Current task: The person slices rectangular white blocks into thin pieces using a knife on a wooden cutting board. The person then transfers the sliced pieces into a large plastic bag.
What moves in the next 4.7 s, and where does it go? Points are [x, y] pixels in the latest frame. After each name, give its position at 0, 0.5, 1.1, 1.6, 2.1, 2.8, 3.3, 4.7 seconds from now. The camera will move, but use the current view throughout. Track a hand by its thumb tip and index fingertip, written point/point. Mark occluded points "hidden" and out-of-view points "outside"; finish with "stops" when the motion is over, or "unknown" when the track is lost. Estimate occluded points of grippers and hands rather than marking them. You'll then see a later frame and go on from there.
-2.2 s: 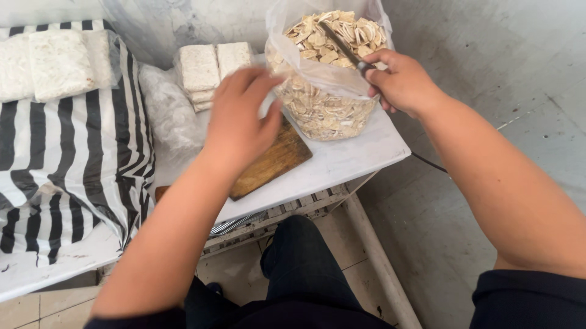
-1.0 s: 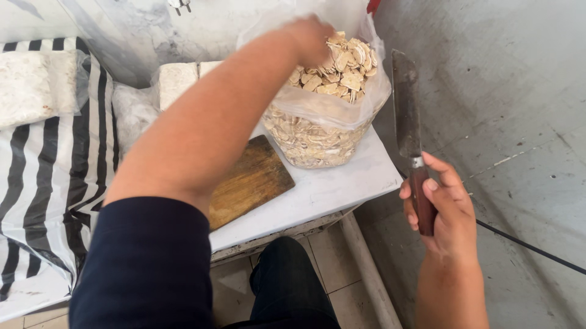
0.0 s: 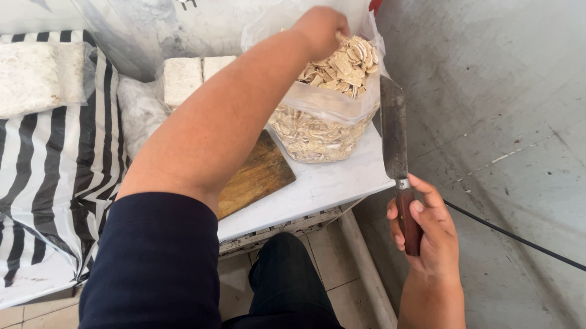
knife with wooden handle: [400, 164] [403, 165] [398, 166] [409, 166] [408, 167] [394, 170] [376, 182] [262, 181]
rectangular white tempeh block: [27, 79] [27, 79] [27, 79] [27, 79] [27, 79] [27, 79] hidden [212, 196]
left hand: [337, 45]/[347, 34] [339, 54]/[344, 42] [308, 72]/[303, 63] [353, 67]/[363, 62] [348, 66]/[354, 62] [361, 54]/[366, 47] [212, 39]/[207, 39] [245, 209]/[216, 158]
right hand: [417, 204]/[408, 177] [420, 205]/[409, 177] [416, 206]/[405, 178] [425, 208]/[418, 181] [426, 207]/[417, 180] [412, 213]/[404, 185] [394, 222]/[387, 199] [280, 205]/[277, 188]

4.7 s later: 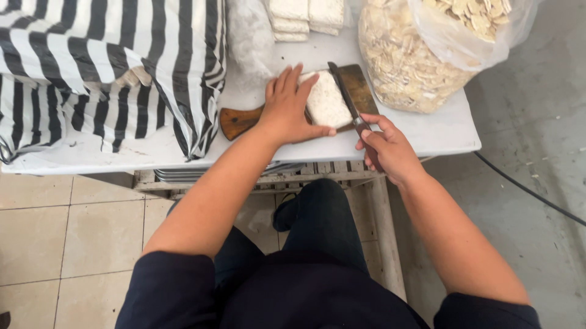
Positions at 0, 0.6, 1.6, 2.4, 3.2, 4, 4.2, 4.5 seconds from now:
knife with wooden handle: [351, 108] [336, 115] [332, 109] [321, 96] [319, 90] [329, 108] [321, 101] [332, 114]
rectangular white tempeh block: [322, 101] [315, 95] [318, 85] [316, 91] [316, 87] [319, 92] stops
left hand: [330, 131]/[312, 76] [326, 130]/[309, 84] [320, 121]/[309, 85] [323, 126]/[308, 87] [325, 124]/[310, 82] [323, 127]/[306, 88] stops
right hand: [365, 133]/[360, 119] [354, 147]/[345, 123] [350, 143]/[346, 127] [336, 123]/[336, 108] [331, 112]/[329, 101] [342, 136]/[338, 122] [331, 122]/[329, 108] [348, 141]/[344, 127]

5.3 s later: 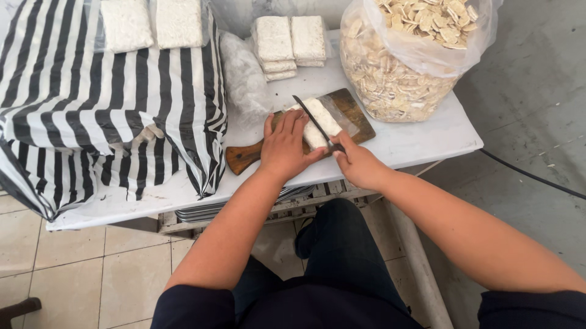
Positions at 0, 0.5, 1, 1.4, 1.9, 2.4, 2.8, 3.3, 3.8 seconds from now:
knife with wooden handle: [320, 130] [378, 177] [323, 88] [348, 46] [349, 47] [349, 52] [354, 50] [360, 51] [374, 38]
rectangular white tempeh block: [314, 123] [316, 131] [314, 123] [321, 94] [319, 95] [315, 103] [318, 109] [330, 112] [357, 110]
narrow white tempeh piece: hidden hidden hidden hidden hidden hidden hidden [297, 102] [283, 89]
left hand: [324, 150]/[304, 117] [323, 156]/[296, 117] [319, 142]/[301, 101] [322, 86]/[306, 70] [315, 78]/[314, 79] [316, 82]/[317, 81] [323, 88]/[325, 90] [304, 78]/[305, 82] [271, 64]/[281, 64]
right hand: [336, 155]/[334, 141] [405, 208]/[393, 191] [325, 120]/[333, 107] [327, 95]/[337, 76] [331, 93]/[339, 75] [335, 86]/[340, 79] [335, 85]/[343, 81] [338, 86]/[347, 80] [355, 80]/[361, 71]

